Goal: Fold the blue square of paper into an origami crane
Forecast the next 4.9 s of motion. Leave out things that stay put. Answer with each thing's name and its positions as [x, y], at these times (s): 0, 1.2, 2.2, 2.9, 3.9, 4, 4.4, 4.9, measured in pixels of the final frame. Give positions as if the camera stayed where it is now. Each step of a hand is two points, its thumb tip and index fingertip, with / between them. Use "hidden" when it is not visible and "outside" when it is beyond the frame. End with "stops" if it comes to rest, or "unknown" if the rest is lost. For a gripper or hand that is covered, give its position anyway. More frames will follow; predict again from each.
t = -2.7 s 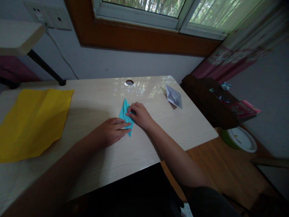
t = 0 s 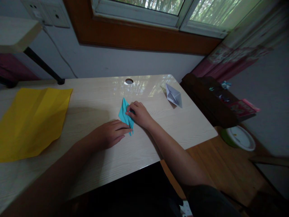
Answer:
left hand: [124, 136]/[133, 132] [119, 129]/[127, 127] [122, 131]/[128, 129] stops
right hand: [127, 113]/[127, 112] [128, 123]/[127, 123] [128, 122]/[127, 122] [128, 120]/[130, 114] [127, 113]/[127, 101] [127, 113]/[127, 101] [128, 112]/[127, 102] [128, 111]/[128, 102]

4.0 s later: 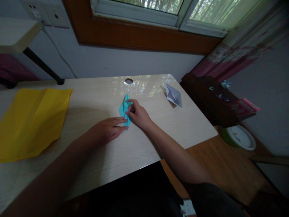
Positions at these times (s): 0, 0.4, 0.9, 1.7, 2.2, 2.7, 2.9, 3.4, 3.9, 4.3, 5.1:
right hand: [127, 113]/[127, 101] [128, 112]/[127, 102] [128, 110]/[128, 101] [127, 111]/[126, 112] [128, 113]/[127, 115] [129, 120]/[126, 113] [130, 123]/[126, 113] [130, 122]/[126, 113] [129, 123]/[127, 117] [128, 124]/[127, 123] [128, 122]/[128, 123]

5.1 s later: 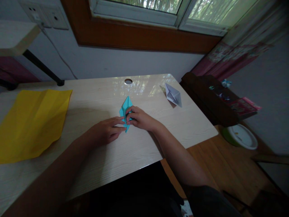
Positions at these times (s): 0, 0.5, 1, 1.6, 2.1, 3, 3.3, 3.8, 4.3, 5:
right hand: [127, 122]/[127, 123] [127, 123]/[127, 122] [127, 119]/[126, 110] [131, 111]/[128, 108] [125, 112]/[123, 106] [127, 110]/[127, 108] stops

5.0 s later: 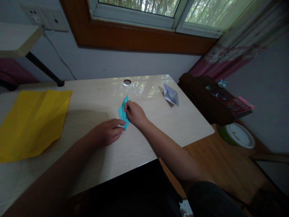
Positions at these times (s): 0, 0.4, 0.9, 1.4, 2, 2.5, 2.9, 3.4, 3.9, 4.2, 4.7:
left hand: [121, 132]/[125, 131] [122, 134]/[126, 132] [122, 135]/[127, 132] [122, 135]/[126, 132] [122, 135]/[126, 132] [121, 134]/[130, 129] [121, 134]/[130, 130] [121, 134]/[130, 130] [116, 129]/[124, 127] [113, 123]/[121, 119] [110, 120]/[118, 114]
right hand: [127, 110]/[126, 110] [126, 109]/[126, 110] [126, 108]/[127, 108] [122, 114]/[126, 109] [126, 109]/[128, 108] [125, 109]/[128, 109] [128, 110]/[126, 110] [127, 114]/[125, 113] [124, 120]/[120, 118] [121, 125]/[120, 118] [121, 124]/[120, 118]

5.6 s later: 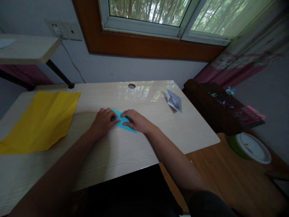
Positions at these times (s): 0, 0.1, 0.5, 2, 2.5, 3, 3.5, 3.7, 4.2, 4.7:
blue folded origami paper: [121, 121] [122, 121] [122, 121] [122, 114] stops
left hand: [119, 121]/[115, 119] [119, 120]/[115, 119] [119, 118]/[115, 119] [118, 121]/[123, 115] [115, 116]/[117, 109] [115, 118]/[118, 113] [117, 120]/[120, 115] [118, 120]/[120, 115] [121, 125]/[121, 115] [122, 125]/[121, 114]
right hand: [123, 125]/[121, 119] [123, 125]/[122, 119] [124, 126]/[121, 121] [125, 127]/[121, 118] [124, 127]/[120, 119] [123, 126]/[119, 118] [123, 130]/[119, 117] [123, 132]/[119, 117] [126, 124]/[121, 113] [125, 125]/[121, 113]

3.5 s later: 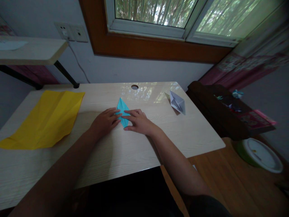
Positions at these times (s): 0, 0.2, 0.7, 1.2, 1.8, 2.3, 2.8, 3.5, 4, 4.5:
blue folded origami paper: [123, 113] [123, 113] [123, 114] [123, 114] [123, 114] [123, 114] [124, 115] [127, 117] stops
left hand: [120, 121]/[123, 116] [120, 121]/[123, 115] [123, 125]/[123, 115] [124, 126]/[123, 115] [124, 125]/[124, 115] [124, 124]/[124, 114] [123, 125]/[123, 115] [123, 126]/[125, 123] [121, 130]/[125, 131] [120, 133]/[124, 134]
right hand: [125, 130]/[122, 117] [125, 133]/[122, 117] [128, 124]/[123, 114] [127, 126]/[123, 114] [126, 125]/[124, 114] [127, 121]/[124, 117] [126, 123]/[124, 121] [127, 124]/[125, 121] stops

